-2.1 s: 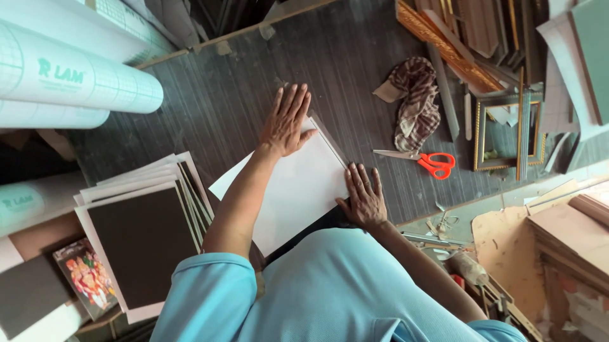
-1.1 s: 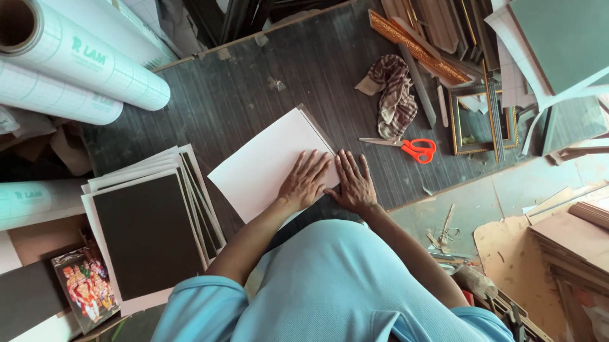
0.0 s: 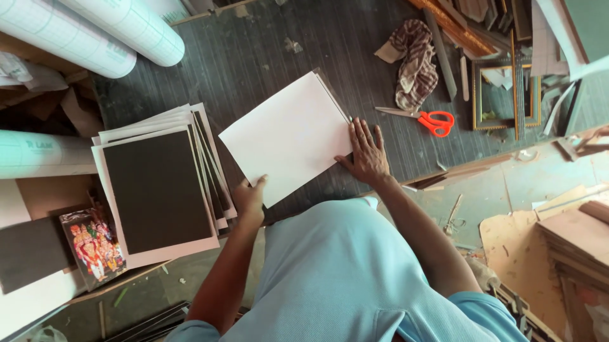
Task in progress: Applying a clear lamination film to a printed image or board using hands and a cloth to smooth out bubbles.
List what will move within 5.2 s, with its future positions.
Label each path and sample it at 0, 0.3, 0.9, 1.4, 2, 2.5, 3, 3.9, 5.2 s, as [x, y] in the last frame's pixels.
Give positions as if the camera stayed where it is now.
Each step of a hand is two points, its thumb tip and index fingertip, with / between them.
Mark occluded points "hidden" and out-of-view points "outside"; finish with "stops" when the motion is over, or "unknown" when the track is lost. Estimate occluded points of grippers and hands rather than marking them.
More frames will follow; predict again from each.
black-backed board with white laminate sheet: [286, 138] [283, 138] [276, 132] [344, 102] [471, 19] outside outside hidden hidden
black-backed board with colourful deity print: [157, 192] [157, 192] [157, 192] [157, 192] [157, 192] [157, 192] [157, 192] [130, 193] [81, 200]
lamination film sheet with green grid backing: hidden hidden hidden hidden hidden hidden hidden [162, 256] [114, 258]
checkered cloth: [413, 62] [413, 62] [413, 62] [413, 62] [413, 62] [413, 62] [413, 62] [334, 61] [324, 166]
left hand: [265, 177]/[258, 180] [263, 176]/[261, 184] [270, 173]/[269, 165] [322, 174]/[320, 171] [412, 69]/[439, 52] [515, 1]/outside [265, 121]/[262, 100] [86, 210]/[73, 213] [87, 177]/[63, 168]
right hand: [336, 158]/[353, 124] [334, 158]/[352, 125] [322, 156]/[343, 125] [285, 110]/[312, 48] [505, 76]/[550, 34] [588, 59]/outside [480, 82]/[485, 77] [338, 77]/[344, 72] [306, 150]/[295, 142]

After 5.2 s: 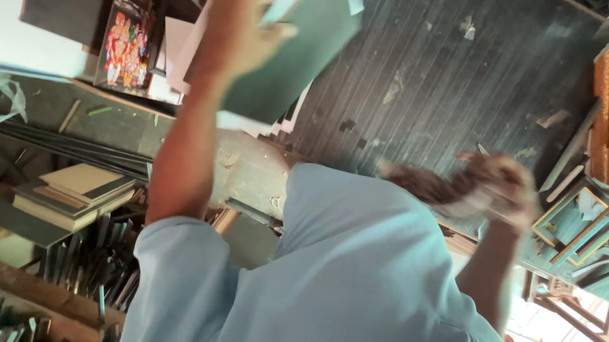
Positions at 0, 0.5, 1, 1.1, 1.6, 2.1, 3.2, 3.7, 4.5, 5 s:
black-backed board with colourful deity print: [285, 57] hidden hidden hidden hidden hidden [417, 192] stops
lamination film sheet with green grid backing: [245, 123] [428, 100] [434, 109] [438, 111] [443, 111] [445, 122] [418, 118] [328, 59] [430, 126] [391, 107]
checkered cloth: [452, 188] [543, 237] [487, 147] [443, 132] [548, 128] [576, 124] [565, 117] [462, 186] outside outside
left hand: [287, 32]/[278, 4] [423, 141]/[425, 140] [387, 109]/[380, 75] [385, 109]/[376, 75] [393, 108]/[375, 98] [395, 116]/[376, 102] [364, 110]/[351, 106] [277, 91]/[268, 85] [378, 113]/[381, 104] [326, 124]/[327, 100]
right hand: [480, 174]/[472, 158] [512, 219]/[493, 197] [441, 145]/[461, 134] [398, 138]/[423, 118] [526, 138]/[536, 118] [512, 128]/[532, 114] [535, 128]/[554, 117] [388, 173]/[392, 152] [588, 268]/outside [512, 200]/[533, 206]

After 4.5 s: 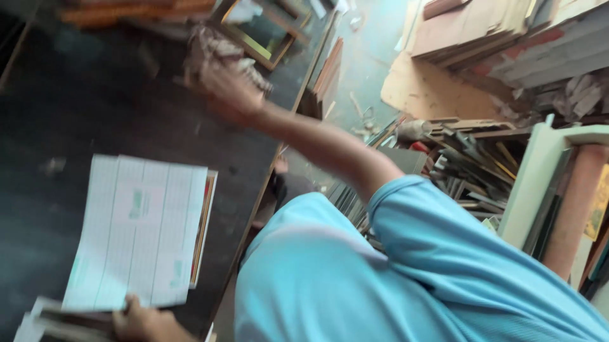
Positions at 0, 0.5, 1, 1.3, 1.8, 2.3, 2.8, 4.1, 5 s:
lamination film sheet with green grid backing: [138, 233] [137, 262] [143, 243] [144, 242] [139, 241] [139, 253] [128, 260] stops
checkered cloth: [217, 55] [186, 98] [144, 136] stops
small metal blade: hidden hidden [160, 163] [176, 164] [173, 160] [173, 183] [178, 201] [179, 207] [178, 201]
left hand: [131, 300]/[122, 299] [166, 326]/[142, 335] [146, 298]/[137, 304] [140, 298]/[131, 303] [130, 296]/[123, 298] [126, 311]/[115, 318] [171, 206]/[122, 214] [190, 201]/[117, 215] [189, 202]/[123, 212]
right hand: [203, 89]/[190, 68] [188, 131]/[186, 113] [176, 160]/[165, 154] [195, 161]/[185, 159] [187, 164]/[184, 167] [182, 185]/[171, 180] [187, 197]/[176, 198] [186, 201]/[176, 203] [184, 195]/[177, 195]

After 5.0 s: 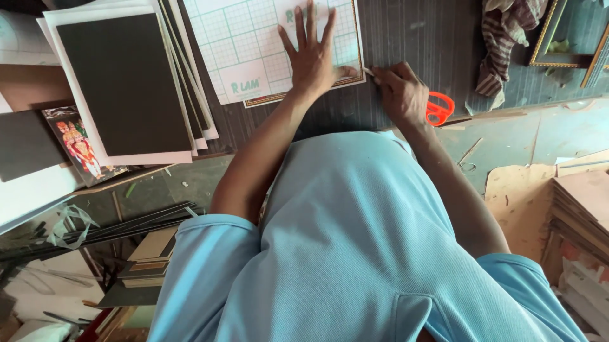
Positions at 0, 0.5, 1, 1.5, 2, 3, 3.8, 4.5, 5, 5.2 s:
lamination film sheet with green grid backing: [274, 40] [269, 39] [270, 39] [286, 43] [288, 58] [290, 66] [280, 68] [269, 60] [275, 63] [279, 66]
small metal blade: [369, 72] [365, 75] [366, 76] [371, 64] [371, 27] [373, 3] [398, 55] hidden hidden hidden
left hand: [358, 74]/[331, 10] [354, 71]/[347, 67] [358, 75]/[351, 64] [363, 94]/[363, 89] [359, 113]/[357, 114] [355, 91]/[354, 37] [347, 0]/outside outside [343, 22]/outside [343, 62]/[349, 46]
right hand: [378, 76]/[376, 69] [375, 79]/[372, 70] [375, 80]/[369, 69] [381, 69]/[373, 60] [389, 34]/[376, 27] [377, 8]/[385, 4] [404, 65]/[409, 57] [357, 92]/[355, 61] [355, 95]/[356, 53] [352, 95]/[356, 52]

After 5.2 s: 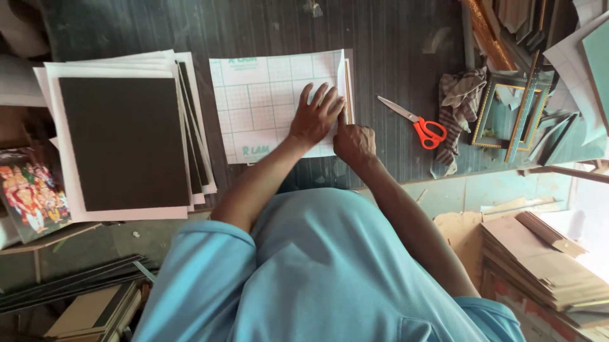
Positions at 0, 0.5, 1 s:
left hand: [334, 111]/[341, 99] [315, 90]/[334, 64] [331, 76]/[335, 54]
right hand: [340, 138]/[346, 104] [341, 154]/[342, 134] [346, 156]/[347, 156]

